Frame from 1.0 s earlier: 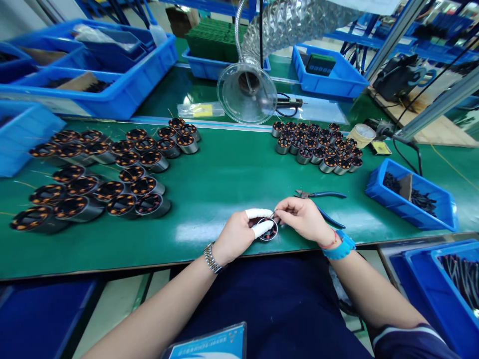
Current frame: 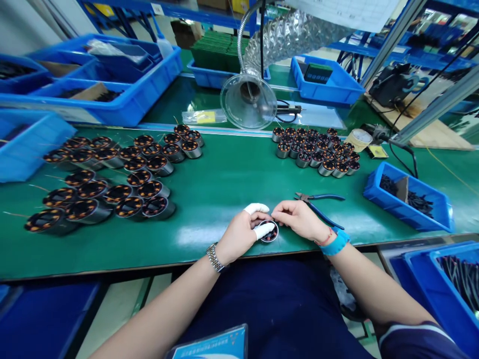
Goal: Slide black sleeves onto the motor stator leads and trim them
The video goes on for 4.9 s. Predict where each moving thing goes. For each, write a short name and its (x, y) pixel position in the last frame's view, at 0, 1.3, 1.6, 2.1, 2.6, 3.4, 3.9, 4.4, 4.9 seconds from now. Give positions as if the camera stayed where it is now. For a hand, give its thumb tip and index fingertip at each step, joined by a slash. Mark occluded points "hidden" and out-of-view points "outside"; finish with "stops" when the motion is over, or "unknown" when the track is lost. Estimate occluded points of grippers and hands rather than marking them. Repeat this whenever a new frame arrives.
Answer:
copper-wound motor stator: (268, 230) (268, 235) (265, 232) (264, 229) (264, 222) (268, 224) stops
thin black sleeve: (272, 217) (278, 227) (277, 226) hidden hidden hidden hidden hidden hidden
left hand: (276, 227)/(271, 213) (268, 245)/(279, 223) (269, 243)/(277, 223) (266, 241)/(278, 214) (252, 223)/(252, 226) (245, 201)/(246, 203) (263, 223)/(260, 223) (251, 221)/(248, 218) (259, 228)/(258, 231)
right hand: (272, 215)/(272, 221) (278, 223)/(282, 233) (283, 228)/(273, 229) (285, 246)/(277, 229) (260, 236)/(256, 211) (261, 237)/(264, 215) (261, 236)/(266, 214) (263, 236)/(267, 214) (262, 234)/(269, 225)

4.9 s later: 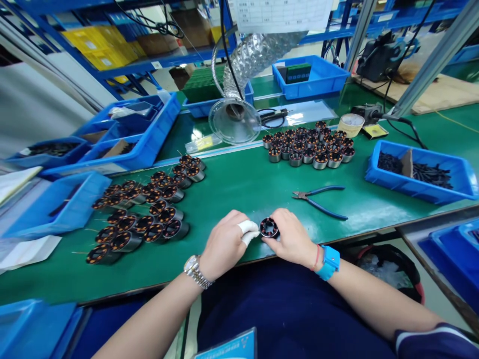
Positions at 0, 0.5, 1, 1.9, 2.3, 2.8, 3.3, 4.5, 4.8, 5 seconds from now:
blue-handled cutting pliers: (314, 197) (314, 197) (314, 197) (298, 212) (296, 210) (294, 210) (286, 212) (281, 212) (273, 220) (273, 220)
left hand: (257, 232)/(258, 235) (252, 229)/(250, 228) (269, 234)/(263, 215) (275, 210)/(276, 210) (276, 210)/(276, 211) (276, 210)/(276, 211) (265, 213)/(263, 212) (262, 222)/(259, 213) (260, 220)/(259, 219) (261, 221)/(262, 219)
right hand: (264, 237)/(269, 227) (262, 236)/(270, 228) (266, 236)/(272, 228) (302, 222)/(302, 204) (300, 221)/(300, 204) (300, 222)/(300, 207) (294, 221)/(293, 204) (291, 221)/(292, 204) (285, 227)/(285, 211) (286, 228)/(285, 212)

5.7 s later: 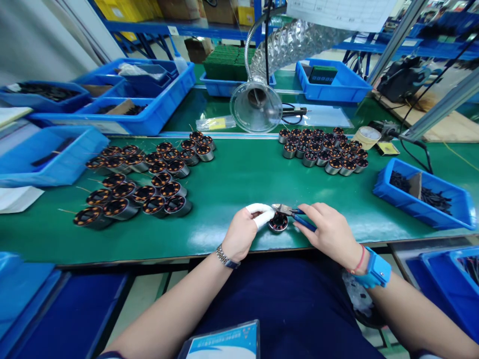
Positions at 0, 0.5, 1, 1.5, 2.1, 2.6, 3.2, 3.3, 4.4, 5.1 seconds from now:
copper-wound motor stator: (278, 221) (278, 221) (296, 164) (296, 158) stops
copper-wound motor stator: (177, 206) (177, 206) (177, 206) (222, 214) (274, 223) (277, 229) stops
blue-handled cutting pliers: (294, 213) (320, 198) stops
left hand: (276, 213)/(275, 214) (234, 216)/(227, 205) (184, 220)/(166, 205) (225, 222)/(225, 213) (277, 237)/(273, 207) (285, 244)/(287, 215) stops
right hand: (297, 224)/(299, 210) (300, 228)/(294, 211) (292, 163)/(298, 163) (398, 171)/(397, 174) (397, 177)/(398, 183) (298, 206)/(301, 210) (291, 207)/(293, 210) (291, 207)/(294, 210) (293, 208)/(291, 212) (291, 213)/(286, 211)

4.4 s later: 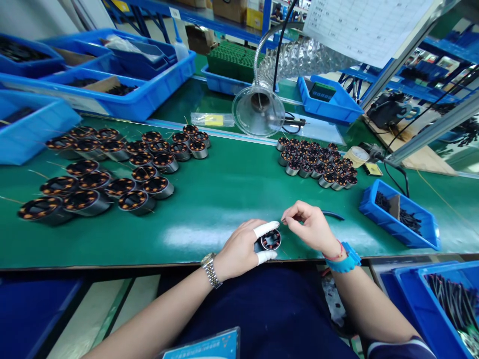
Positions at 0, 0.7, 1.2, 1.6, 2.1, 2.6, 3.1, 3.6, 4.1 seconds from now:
copper-wound motor stator: (269, 240) (270, 240) (269, 240) (269, 239) (269, 239) (267, 245) (262, 266) (259, 239) (259, 237)
thin black sleeve: (283, 220) (282, 220) (281, 223) (281, 223) (276, 226) (278, 231) (278, 248) (271, 233) (269, 235)
left hand: (275, 255)/(280, 226) (275, 255)/(280, 224) (275, 255)/(280, 225) (275, 255)/(280, 226) (274, 253)/(274, 226) (273, 260)/(275, 233) (253, 271)/(275, 250) (264, 253)/(273, 233) (265, 254)/(275, 234)
right hand: (287, 219)/(286, 223) (285, 224)/(280, 222) (285, 224)/(281, 228) (284, 224)/(280, 229) (278, 226)/(274, 229) (281, 229)/(279, 231) (286, 253)/(279, 255) (273, 237)/(269, 243) (274, 253)/(264, 237)

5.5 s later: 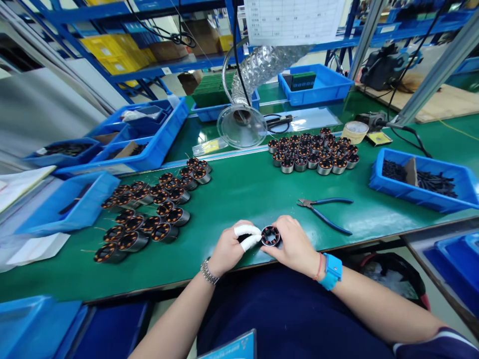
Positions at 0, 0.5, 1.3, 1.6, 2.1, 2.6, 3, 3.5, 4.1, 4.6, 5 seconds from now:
blue-handled cutting pliers: (320, 208) (320, 208) (320, 208) (317, 208) (318, 204) (303, 217) (303, 217) (303, 217) (292, 220) (291, 220) (292, 215)
left hand: (261, 239)/(262, 240) (246, 233)/(246, 227) (234, 213)/(232, 210) (276, 249)/(267, 224) (282, 234)/(277, 215) (283, 217)/(283, 217) (284, 217)/(283, 217) (284, 217)/(284, 218) (272, 219)/(271, 218) (272, 218)/(272, 217) (270, 224)/(267, 214)
right hand: (262, 249)/(271, 234) (266, 249)/(271, 223) (268, 248)/(275, 224) (312, 224)/(320, 200) (318, 215)/(319, 200) (310, 231)/(308, 211) (309, 230)/(307, 211) (309, 230)/(308, 213) (298, 233)/(297, 213) stops

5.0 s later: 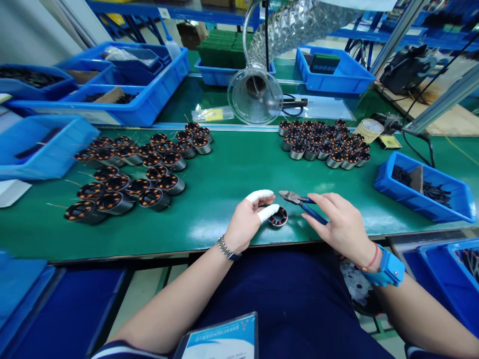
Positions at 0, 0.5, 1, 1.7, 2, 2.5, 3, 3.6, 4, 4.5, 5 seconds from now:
copper-wound motor stator: (278, 217) (278, 217) (278, 217) (278, 216) (277, 205) (324, 161) stops
copper-wound motor stator: (172, 184) (172, 184) (172, 184) (172, 184) (173, 187) (251, 202) (265, 214) (280, 226) stops
blue-handled cutting pliers: (302, 201) (293, 210) (294, 210) (321, 195) stops
thin black sleeve: hidden hidden hidden hidden hidden hidden hidden (357, 173) (292, 208) stops
left hand: (279, 208)/(275, 196) (274, 208)/(273, 207) (275, 207)/(273, 208) (188, 192)/(171, 179) (179, 187)/(170, 184) (251, 211)/(254, 204) (264, 225)/(262, 204) (286, 241)/(287, 211) (288, 243)/(291, 213) stops
right hand: (306, 217)/(308, 199) (299, 222)/(299, 203) (298, 222)/(299, 204) (279, 231)/(274, 220) (280, 212)/(282, 209) (320, 164)/(323, 161) (394, 175)/(395, 179) (362, 169)/(357, 169) (296, 202)/(292, 206) (296, 202)/(292, 206) (294, 207)/(293, 211)

